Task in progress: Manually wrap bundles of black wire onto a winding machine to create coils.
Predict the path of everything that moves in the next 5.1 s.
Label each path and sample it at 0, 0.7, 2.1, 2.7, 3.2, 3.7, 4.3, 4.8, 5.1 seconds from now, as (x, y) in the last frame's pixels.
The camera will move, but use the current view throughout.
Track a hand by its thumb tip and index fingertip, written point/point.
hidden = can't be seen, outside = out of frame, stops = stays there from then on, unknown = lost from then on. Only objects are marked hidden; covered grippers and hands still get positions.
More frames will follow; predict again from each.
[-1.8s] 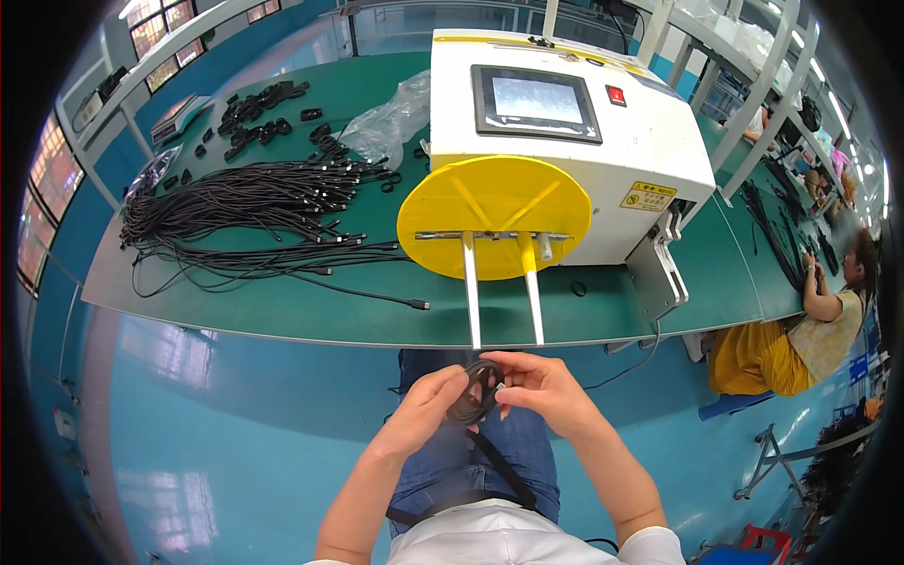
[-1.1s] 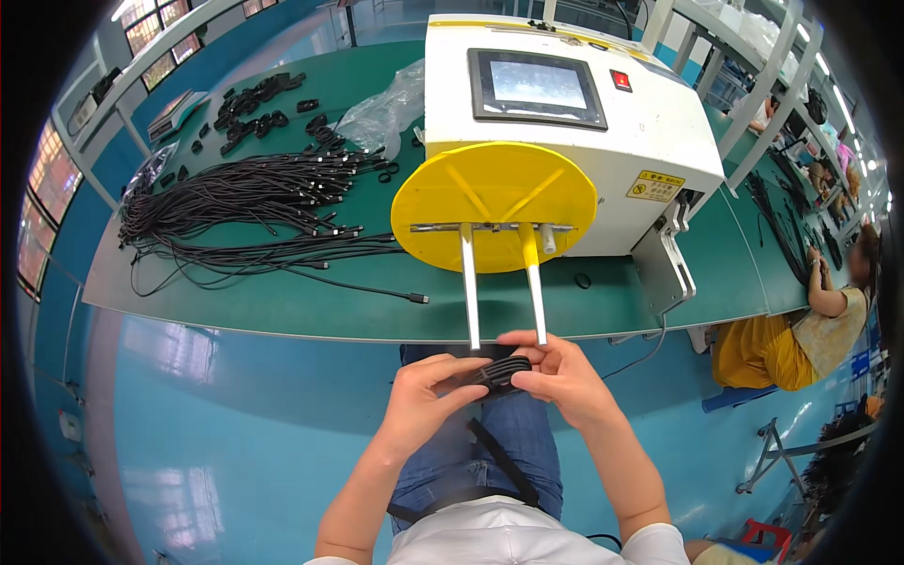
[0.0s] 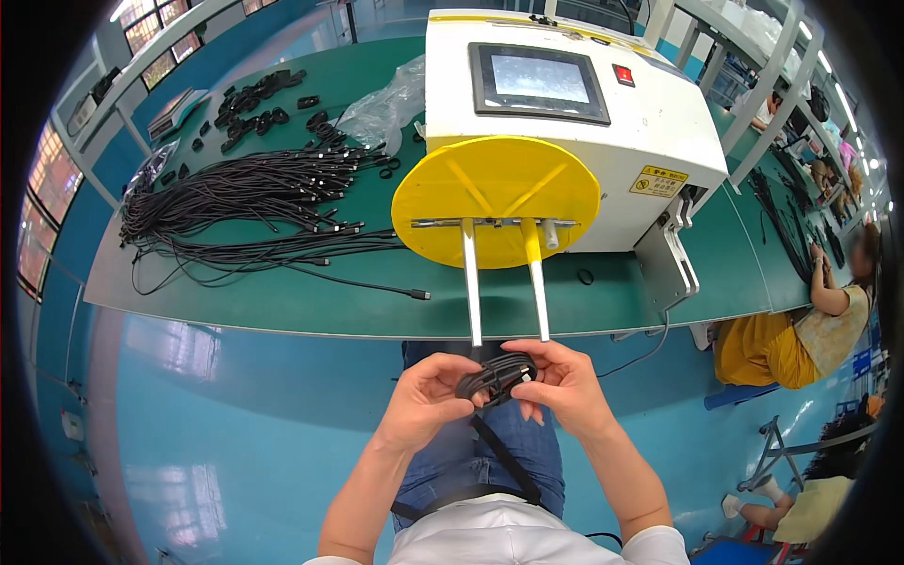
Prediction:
coiled black cable: (497, 380) (489, 362) (465, 344) (453, 356) (428, 350) (385, 366) (342, 321) (370, 336) (364, 341)
left hand: (470, 408)/(473, 357) (462, 383)/(469, 352) (453, 360)/(442, 328) (441, 344)/(437, 313) (377, 340)/(411, 304) (341, 348)/(384, 339) (355, 315)/(340, 297) (387, 348)/(360, 304) (385, 357)/(360, 313)
right hand: (515, 392)/(507, 348) (505, 378)/(499, 348) (481, 357)/(482, 338) (472, 379)/(475, 363) (452, 370)/(452, 352) (409, 377)/(406, 350) (439, 343)/(432, 330) (388, 323)/(380, 327) (373, 328)/(364, 335)

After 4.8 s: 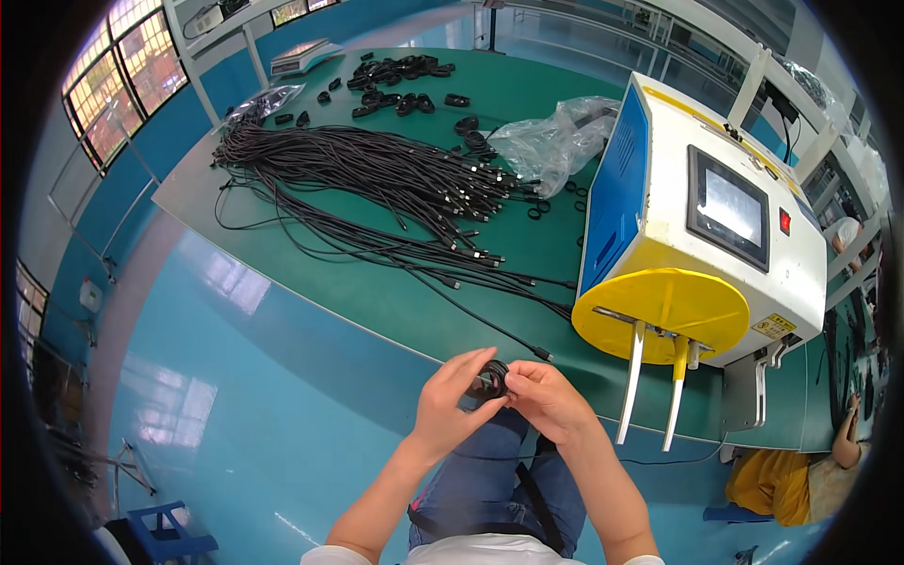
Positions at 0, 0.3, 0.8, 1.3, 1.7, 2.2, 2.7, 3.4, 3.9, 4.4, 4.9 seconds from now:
coiled black cable: (487, 381) (487, 387) (489, 405) (490, 399) (487, 398) (486, 399) (466, 352) (438, 300) (410, 278) (415, 205) (402, 117)
coiled black cable: (476, 141) (476, 141) (476, 141) (476, 141) (476, 141) (476, 141) (476, 141) (476, 141) (480, 146) (505, 122) (456, 216)
left hand: (498, 397)/(491, 348) (494, 406)/(490, 359) (494, 419)/(499, 377) (499, 418)/(500, 370) (495, 417)/(497, 370) (491, 417)/(499, 381) (457, 343)/(476, 321) (426, 280)/(438, 272) (396, 252)/(400, 239) (415, 185)/(418, 184) (438, 190)/(445, 176)
right hand: (510, 375)/(498, 374) (503, 381)/(488, 381) (503, 409)/(491, 413) (510, 397)/(501, 407) (505, 389)/(492, 398) (498, 390)/(484, 405) (512, 368)/(502, 357) (454, 295)/(457, 276) (489, 152)/(492, 143) (489, 135)/(497, 137) (447, 248)/(451, 242)

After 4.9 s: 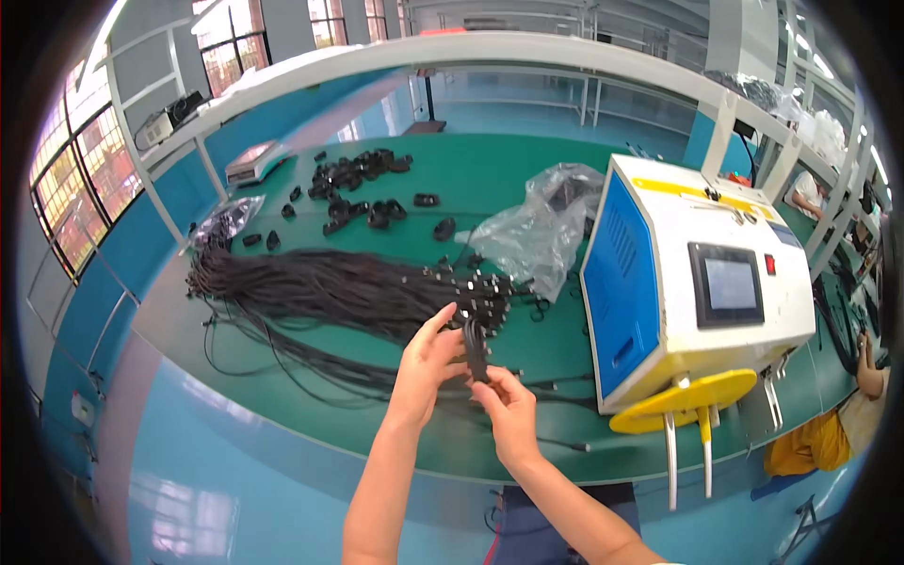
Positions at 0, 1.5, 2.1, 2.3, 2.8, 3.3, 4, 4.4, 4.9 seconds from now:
coiled black cable: (476, 349) (584, 514) (580, 534) (592, 517) (584, 526) (575, 521) (574, 522) (572, 512) (585, 512)
left hand: (459, 335)/(454, 310) (564, 501)/(580, 483) (561, 517)/(579, 508) (566, 519)/(562, 508) (573, 536)/(575, 527) (570, 527)/(568, 523) (566, 520)/(564, 520) (571, 512)/(568, 514) (581, 518)/(580, 512)
right hand: (476, 383)/(476, 374) (587, 516)/(578, 504) (581, 555)/(569, 546) (585, 549)/(584, 533) (582, 547)/(584, 537) (574, 538)/(580, 526) (571, 538)/(572, 522) (572, 530)/(573, 516) (580, 528)/(583, 515)

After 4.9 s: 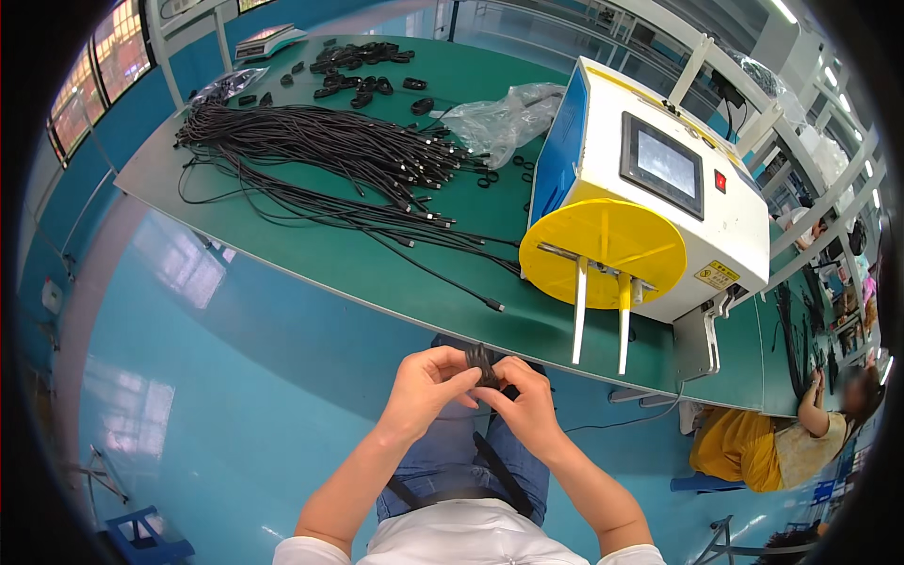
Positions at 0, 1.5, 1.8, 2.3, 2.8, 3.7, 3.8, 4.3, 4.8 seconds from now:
coiled black cable: (484, 369) (500, 393) (499, 395) (492, 409) (482, 398) (487, 392) (485, 395) (480, 402) (484, 386)
left hand: (478, 371)/(480, 367) (501, 414)/(495, 406) (497, 419)/(494, 402) (479, 400)/(499, 382) (477, 384)/(479, 373) (460, 366)/(469, 361) (464, 368)/(474, 366) (464, 379)/(474, 371) (464, 400)/(465, 387)
right hand: (478, 394)/(483, 381) (501, 392)/(491, 370) (508, 387)/(499, 370) (493, 405)/(486, 388) (488, 396)/(481, 386) (476, 393)/(465, 406) (487, 388)/(478, 394) (485, 411)/(481, 399) (488, 396)/(496, 366)

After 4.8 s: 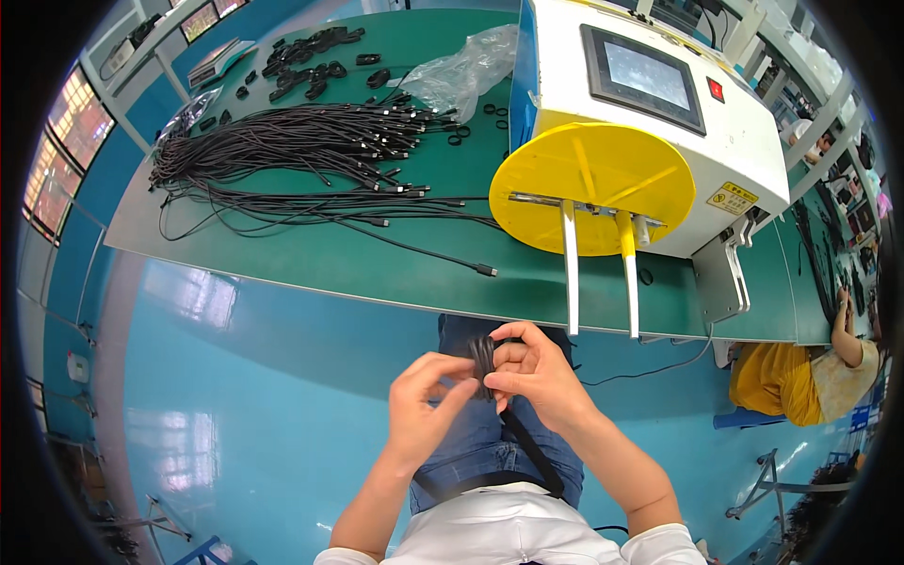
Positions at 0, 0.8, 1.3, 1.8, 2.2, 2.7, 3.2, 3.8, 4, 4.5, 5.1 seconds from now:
coiled black cable: (483, 364) (476, 357) (479, 345) (474, 347) (472, 361) (471, 349) (462, 338) (461, 348) (446, 340) (442, 343) (446, 328)
left hand: (464, 383)/(463, 369) (477, 377)/(473, 362) (472, 366)/(469, 353) (471, 364)/(464, 354) (469, 381)/(463, 366) (464, 378)/(462, 359) (457, 362)/(449, 331) (452, 357)/(462, 341) (418, 337)/(448, 331) (409, 324)/(460, 314) (429, 327)/(463, 309)
right hand: (487, 376)/(493, 339) (482, 366)/(483, 362) (486, 346)/(487, 344) (477, 351)/(483, 353) (475, 363)/(483, 364) (481, 352)/(485, 353) (472, 348)/(466, 333) (493, 344)/(489, 319) (503, 342)/(486, 323) (457, 375)/(459, 338) (470, 358)/(464, 342)

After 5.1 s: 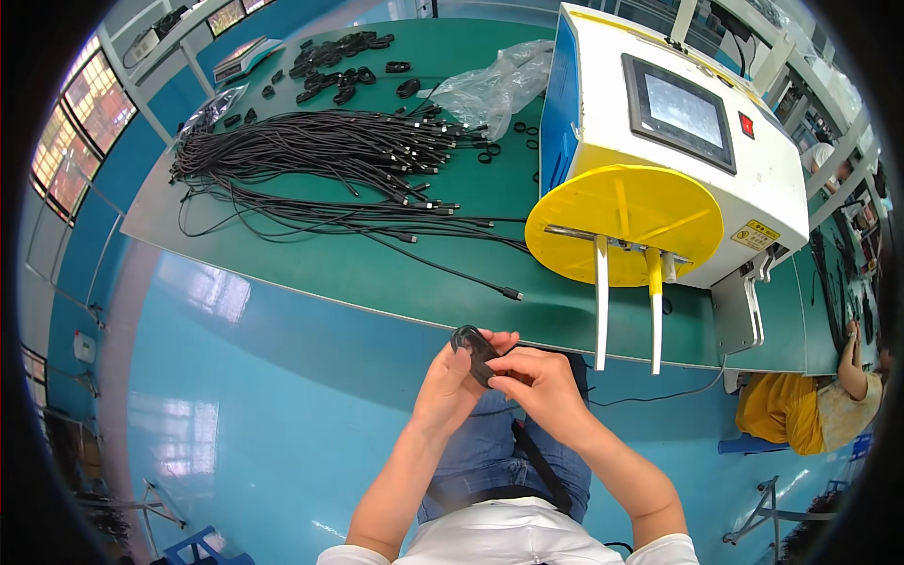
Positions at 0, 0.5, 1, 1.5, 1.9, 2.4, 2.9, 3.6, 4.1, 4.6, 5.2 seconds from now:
coiled black cable: (476, 355) (475, 354) (463, 350) (440, 303) (439, 154) (442, 40) stops
long loose black cable: (451, 271) (451, 271) (451, 271) (451, 271) (451, 271) (447, 282) (604, 415) (613, 231) (607, 221) (570, 243) (526, 254)
left hand: (457, 350)/(489, 332) (459, 334)/(479, 331) (413, 314)/(471, 307) (420, 269)/(450, 278) (425, 116)/(414, 115) (475, 301)/(470, 290) (566, 408)/(588, 397) (597, 229)/(614, 216) (581, 219)/(585, 207) (531, 248)/(537, 237) (484, 260)/(490, 258)
right hand: (493, 381)/(488, 364) (523, 355)/(517, 335) (505, 375)/(498, 344) (535, 346)/(529, 326) (530, 346)/(524, 329) (535, 347)/(528, 327) (734, 432)/(744, 424) (643, 286)/(645, 284) (642, 276)/(643, 268) stops

